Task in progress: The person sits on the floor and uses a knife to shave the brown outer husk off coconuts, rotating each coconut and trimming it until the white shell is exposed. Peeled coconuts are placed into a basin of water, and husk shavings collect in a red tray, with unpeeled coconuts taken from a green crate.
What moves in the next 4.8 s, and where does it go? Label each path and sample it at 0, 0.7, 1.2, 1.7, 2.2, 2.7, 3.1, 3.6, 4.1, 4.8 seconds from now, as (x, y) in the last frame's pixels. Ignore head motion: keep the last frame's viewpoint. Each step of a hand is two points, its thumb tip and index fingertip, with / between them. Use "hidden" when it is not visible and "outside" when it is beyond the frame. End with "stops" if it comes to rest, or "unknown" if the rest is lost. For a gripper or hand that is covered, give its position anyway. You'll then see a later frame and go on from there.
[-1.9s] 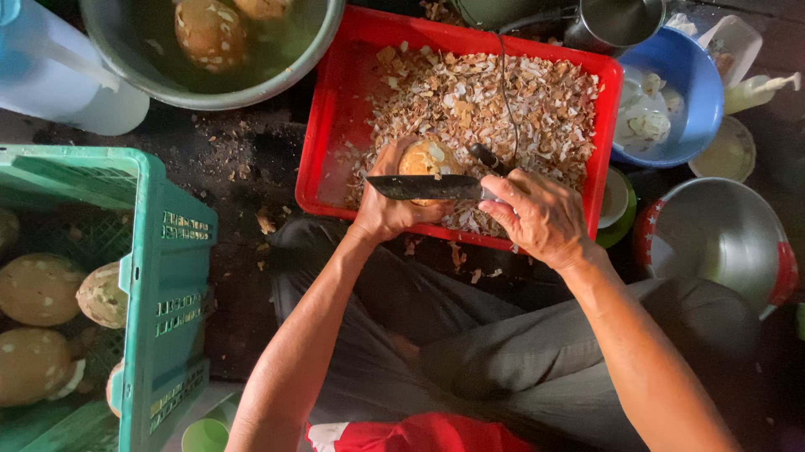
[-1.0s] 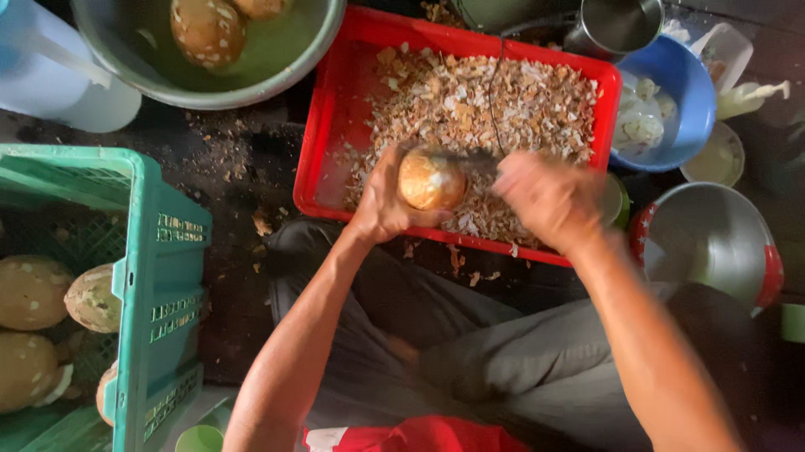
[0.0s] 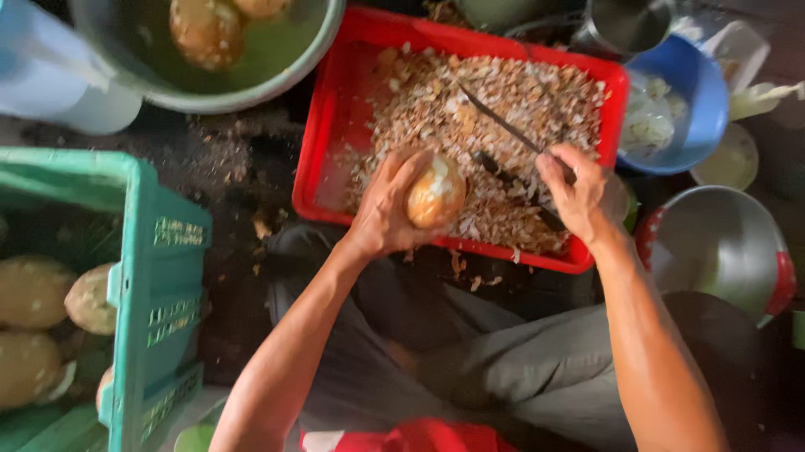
coconut with partly shaved brown skin: (433, 192) (403, 167) (413, 184) (402, 179) (413, 183) (413, 189) (414, 190) (410, 188) (416, 181) (416, 190)
large knife with long dark blade: (525, 141) (488, 162) (500, 172) (489, 154) (441, 199) (515, 145) (450, 185) (495, 174) (445, 204) (475, 180)
left hand: (443, 232)/(433, 152) (353, 144)/(384, 135) (432, 189)/(387, 141) (427, 206)/(374, 138) (441, 217)/(378, 152) (436, 225)/(382, 158) (438, 218)/(389, 156) (436, 216)/(375, 150) (441, 213)/(383, 152) (440, 228)/(390, 154)
right hand: (547, 162)/(555, 158) (508, 176)/(507, 177) (492, 180)/(496, 173) (500, 179)/(510, 173) (454, 215)/(467, 208) (512, 165)/(520, 170) (467, 201)/(480, 199) (502, 179)/(516, 189) (462, 215)/(475, 205) (501, 185)/(505, 178)

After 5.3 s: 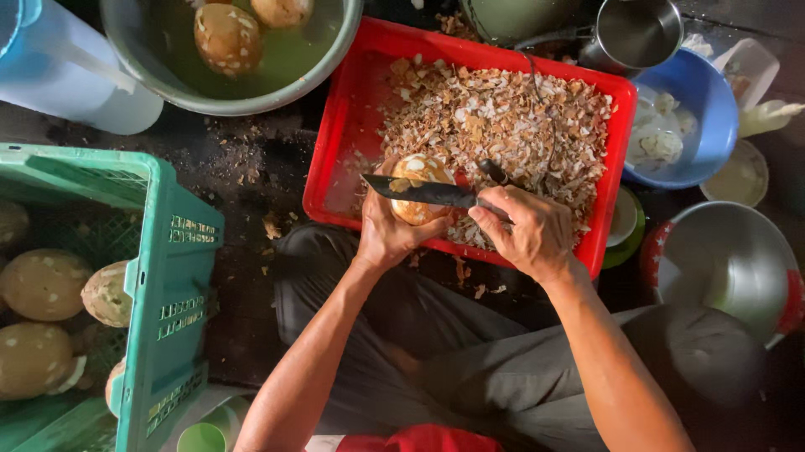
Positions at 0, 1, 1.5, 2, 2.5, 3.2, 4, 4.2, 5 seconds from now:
large knife with long dark blade: (459, 197) (509, 158) (522, 166) (474, 192) (459, 198) (477, 181) (472, 192) (455, 211) (556, 147)
left hand: (448, 220)/(397, 156) (432, 223)/(394, 152) (430, 236)/(402, 157) (444, 225)/(396, 160) (442, 225)/(393, 157) (436, 238)/(401, 160) (439, 235)/(397, 153) (447, 221)/(401, 154) (447, 227)/(404, 152)
right hand: (476, 207)/(488, 200) (512, 181)/(519, 187) (509, 181)/(519, 180) (490, 201)/(498, 198) (477, 205)/(491, 195) (488, 197)/(493, 196) (493, 200)/(500, 197) (474, 222)/(487, 209) (556, 162)/(553, 167)

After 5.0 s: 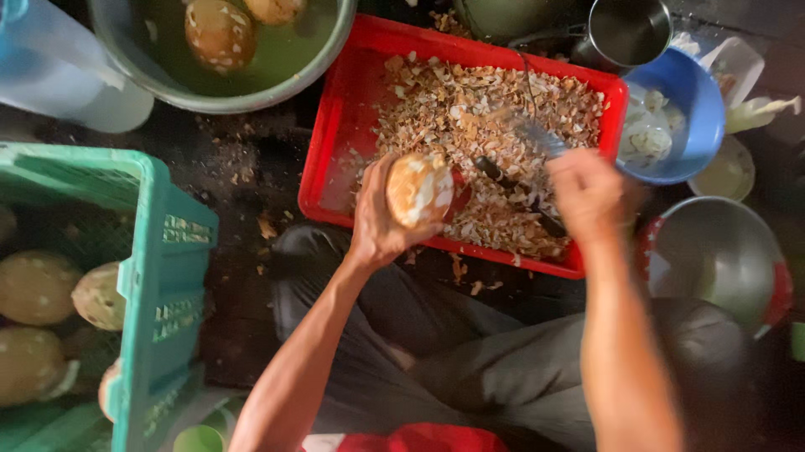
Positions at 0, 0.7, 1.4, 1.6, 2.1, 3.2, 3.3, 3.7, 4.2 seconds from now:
coconut with partly shaved brown skin: (419, 191) (414, 188) (403, 197) (410, 196) (403, 189) (420, 183) (422, 183) (421, 186) (418, 196)
large knife with long dark blade: (550, 146) (487, 180) (506, 176) (466, 188) (556, 143) stops
small dark-handled paring knife: (514, 191) (514, 191) (514, 191) (514, 191) (514, 191) (448, 196) (439, 199) (439, 179) hidden
left hand: (442, 225)/(399, 151) (432, 228)/(389, 153) (422, 230)/(390, 159) (424, 237)/(403, 159) (418, 224)/(385, 156) (439, 222)/(401, 138) (440, 220)/(404, 139) (437, 222)/(409, 147) (434, 213)/(406, 170)
right hand: (549, 161)/(546, 165) (492, 192)/(500, 191) (498, 195)/(506, 194) (491, 194)/(501, 185) (543, 167)/(564, 143) (452, 202)/(455, 176) (437, 202)/(446, 174) (424, 167)/(428, 179) (428, 172)/(432, 164)

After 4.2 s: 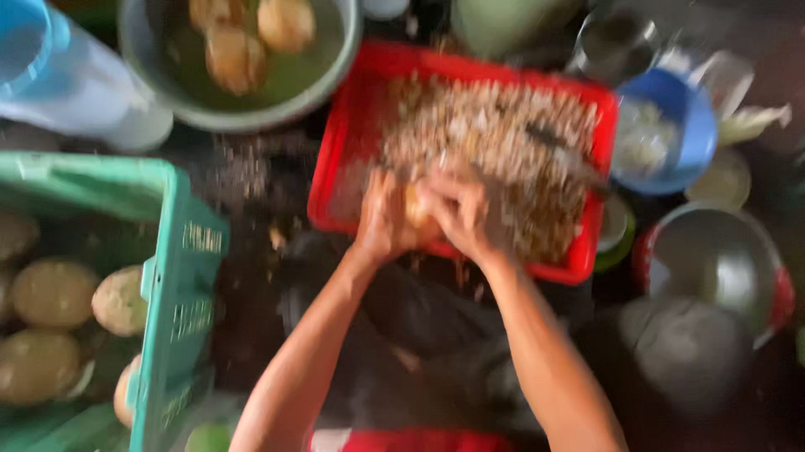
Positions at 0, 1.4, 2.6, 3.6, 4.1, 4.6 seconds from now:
coconut with partly shaved brown skin: (421, 205) (428, 188) (421, 200) (428, 203) (426, 195) (427, 191)
small dark-handled paring knife: hidden (450, 176) hidden (469, 186) (423, 203) (433, 201)
left hand: (437, 222)/(409, 180) (445, 224)/(405, 146) (433, 240)/(419, 163) (433, 243)/(402, 151) (444, 219)/(426, 172) (442, 205)/(420, 166)
right hand: (431, 181)/(434, 173) (441, 187)/(438, 183) (431, 170)/(430, 162) (466, 185)/(463, 178) (415, 202)/(418, 198) (430, 211)/(431, 201)

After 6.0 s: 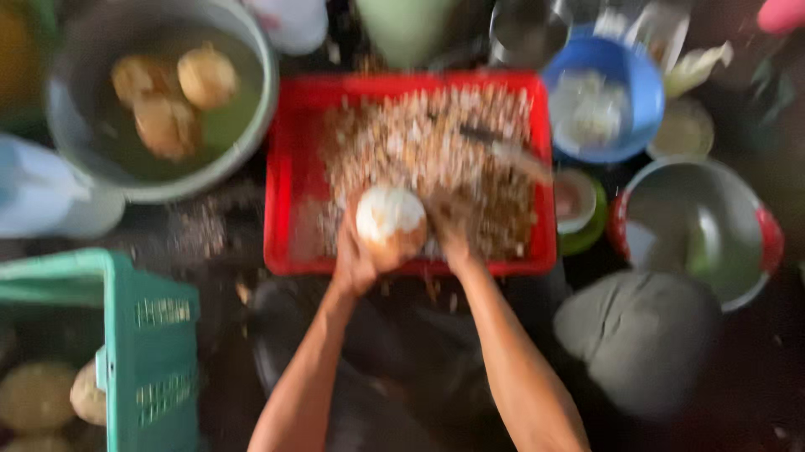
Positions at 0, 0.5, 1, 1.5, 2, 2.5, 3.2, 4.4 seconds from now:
small dark-handled paring knife: hidden (372, 221) (393, 193) (379, 208) (366, 219) (406, 194) (411, 190) (407, 183)
left hand: (389, 239)/(372, 191) (407, 234)/(396, 196) (402, 251)/(383, 189) (411, 237)/(382, 191) (409, 236)/(395, 193) (409, 250)/(380, 184) (410, 244)/(371, 181) (415, 237)/(371, 180)
right hand: (422, 203)/(425, 212) (400, 221)/(399, 212) (396, 198)/(394, 191) (401, 213)/(402, 203) (388, 219)/(390, 209) (407, 190)/(402, 183) (407, 203)/(405, 201) (409, 192)/(404, 193)

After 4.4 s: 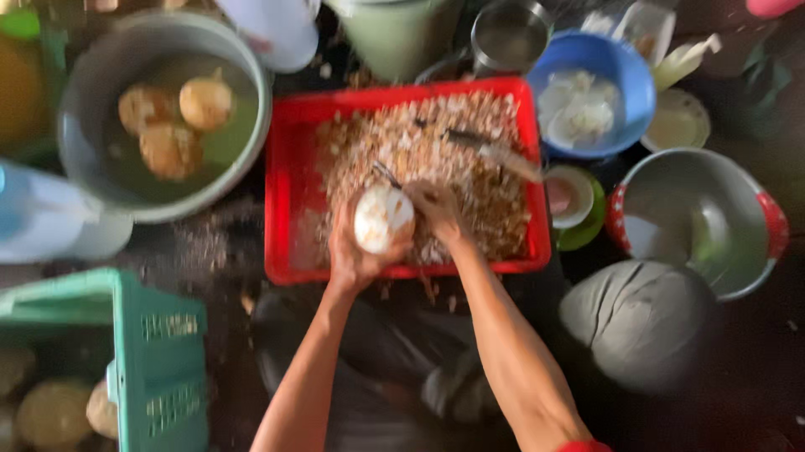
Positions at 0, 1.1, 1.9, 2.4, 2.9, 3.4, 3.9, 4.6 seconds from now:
coconut with partly shaved brown skin: (384, 220) (389, 215) (370, 211) (370, 212) (371, 212) (372, 216) (376, 215) (375, 208)
small dark-handled paring knife: (402, 188) (440, 179) (397, 187) (382, 184) (416, 178) (411, 203) hidden hidden
left hand: (412, 241)/(366, 188) (404, 251)/(367, 174) (394, 227)/(343, 185) (388, 217)/(342, 184) (392, 230)/(357, 173) (393, 221)/(350, 181) (394, 236)/(363, 180) (400, 224)/(352, 174)
right hand: (405, 197)/(400, 198) (437, 180)/(431, 178) (379, 196)/(376, 191) (380, 200)/(377, 192) (412, 184)/(407, 190) (393, 199)/(393, 201) (382, 192)/(378, 192) (396, 195)/(396, 196)

